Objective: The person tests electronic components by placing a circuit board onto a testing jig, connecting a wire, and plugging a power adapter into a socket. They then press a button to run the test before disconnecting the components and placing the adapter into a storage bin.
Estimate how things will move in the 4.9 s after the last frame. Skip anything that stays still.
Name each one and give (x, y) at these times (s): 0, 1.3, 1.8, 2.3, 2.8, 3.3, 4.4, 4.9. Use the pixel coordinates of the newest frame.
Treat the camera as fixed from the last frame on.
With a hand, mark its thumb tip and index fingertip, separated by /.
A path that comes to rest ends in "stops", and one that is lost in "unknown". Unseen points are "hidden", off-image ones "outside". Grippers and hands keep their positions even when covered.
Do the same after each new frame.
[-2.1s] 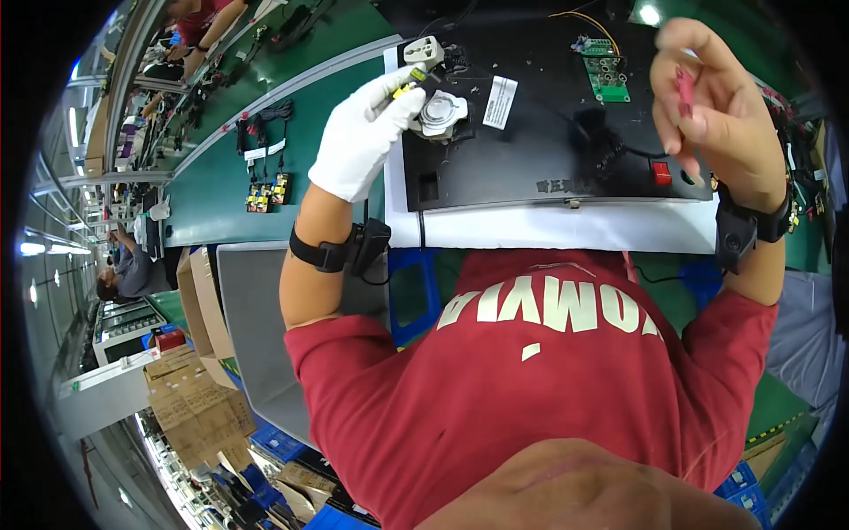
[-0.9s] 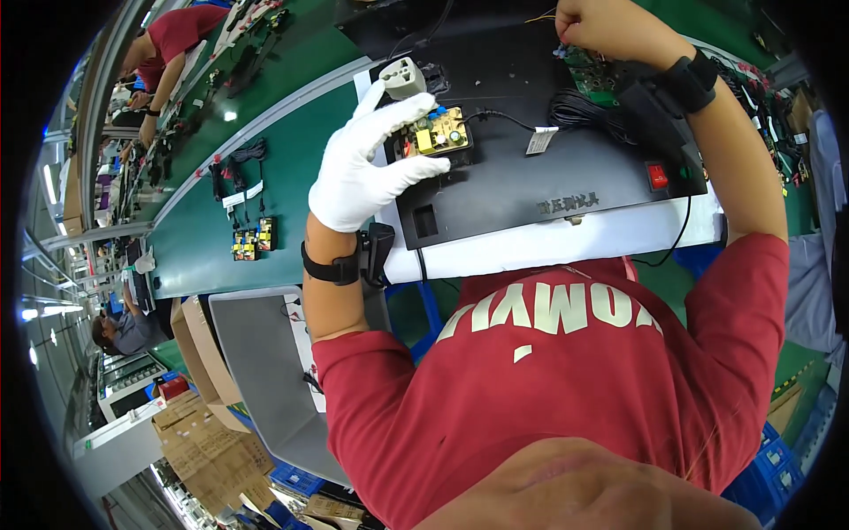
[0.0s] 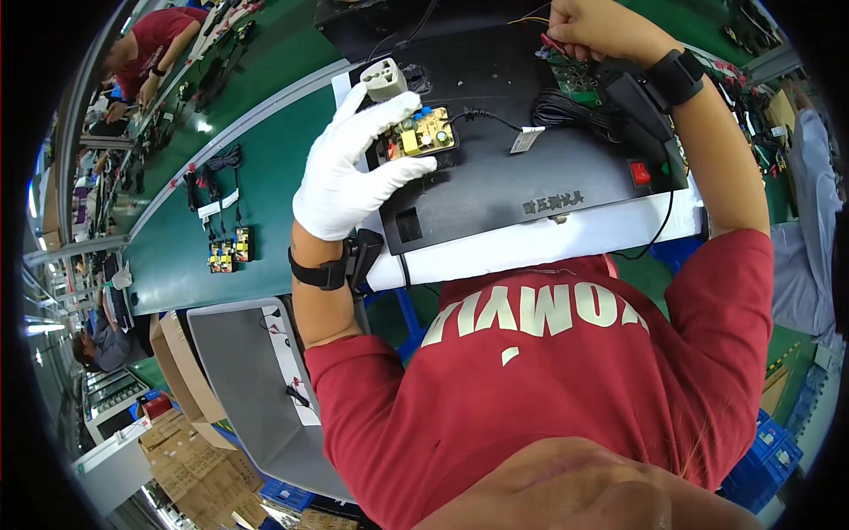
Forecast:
yellow power adapter circuit board with black cable: (423, 132) (418, 136) (293, 189) hidden hidden hidden hidden hidden
yellow power adapter circuit board with black cable: hidden hidden hidden outside outside (686, 55) (505, 217) (446, 141)
left hand: (427, 166)/(411, 104) (438, 161)/(428, 124) (324, 202)/(292, 184) (273, 64)/(258, 73) (262, 12)/(248, 7) (614, 89)/(657, 61) (466, 238)/(493, 208) (425, 168)/(432, 123)
right hand: (553, 34)/(564, 48) (552, 2)/(553, 7) outside outside outside (656, 46)/(630, 27) (763, 205)/(771, 190) (587, 278)/(567, 270)

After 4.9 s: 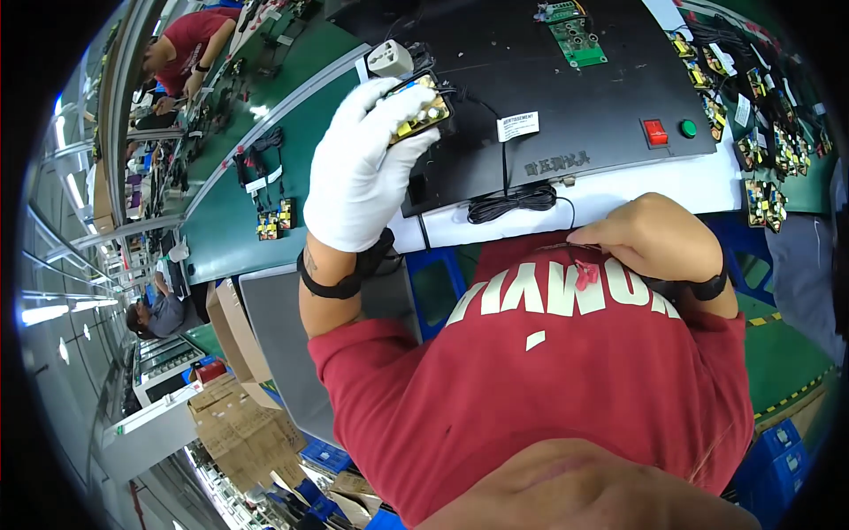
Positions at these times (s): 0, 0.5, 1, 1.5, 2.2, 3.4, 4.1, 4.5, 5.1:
yellow power adapter circuit board with black cable: (418, 109) (399, 84) (405, 66) (423, 94) (393, 102) (414, 105) stops
left hand: (425, 136)/(421, 94) (398, 92)/(386, 64) (389, 90)/(370, 67) (412, 124)/(389, 73) (420, 120)/(406, 78) (444, 129)/(415, 71) (441, 137)/(407, 66) (437, 128)/(405, 60) (450, 126)/(410, 63)
right hand: (608, 250)/(586, 239) (566, 264)/(549, 259) (629, 204)/(604, 186) (627, 124)/(597, 82) outside outside/(559, 3) (552, 5)/(561, 0) outside/(559, 0) outside/(564, 9)

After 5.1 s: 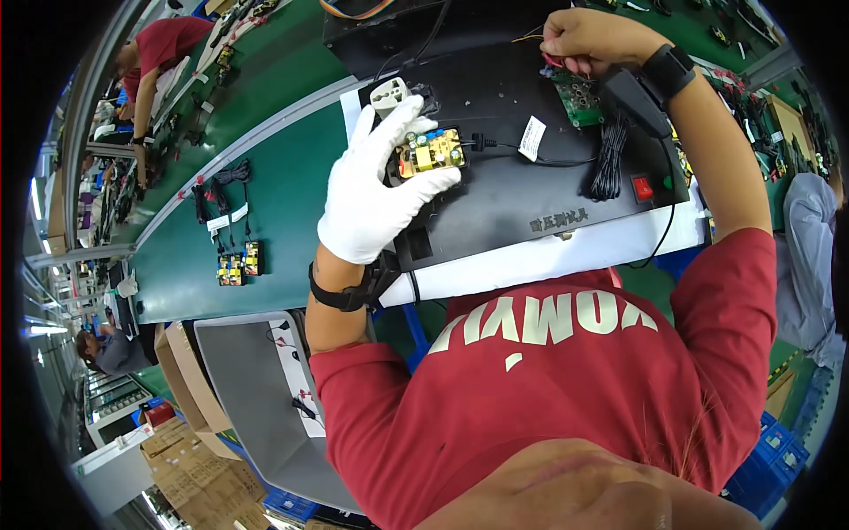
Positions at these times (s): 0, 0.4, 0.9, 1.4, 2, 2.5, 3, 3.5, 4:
yellow power adapter circuit board with black cable: (430, 154) (431, 157) (427, 149) (425, 151) (417, 154) (416, 164) (418, 155) (409, 153) (413, 158)
left hand: (454, 178)/(418, 106) (453, 184)/(420, 109) (431, 184)/(403, 106) (430, 181)/(398, 102) (432, 185)/(399, 116) (409, 194)/(405, 117) (434, 184)/(400, 121) (421, 182)/(389, 119) (418, 189)/(405, 122)
right hand: (543, 51)/(558, 62) (537, 48)/(555, 60) (528, 51)/(548, 56) (531, 50)/(544, 53) stops

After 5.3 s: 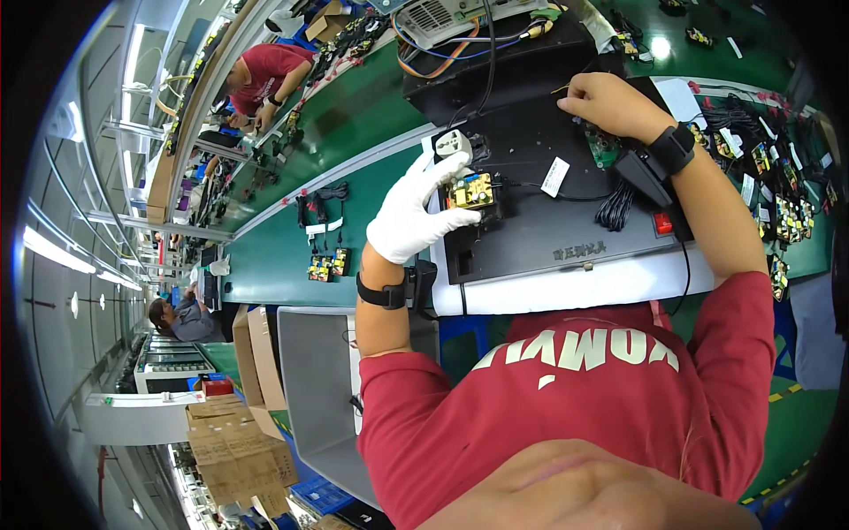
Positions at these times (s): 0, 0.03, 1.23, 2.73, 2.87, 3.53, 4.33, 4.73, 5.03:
yellow power adapter circuit board with black cable: (470, 192) (470, 192) (476, 182) (477, 190) (477, 189) (487, 198) stops
left hand: (475, 222)/(463, 161) (476, 222)/(464, 161) (478, 211)/(468, 157) (489, 212)/(465, 156) (494, 210)/(466, 159) (492, 230)/(474, 170) (490, 225)/(473, 169) stops
right hand: (561, 102)/(580, 104) (561, 102)/(580, 104) (698, 349)/(697, 354) (684, 190)/(685, 193) (596, 96)/(605, 95) (573, 109)/(593, 105) (570, 107)/(590, 107) (578, 97)/(597, 105) (576, 95)/(595, 103)

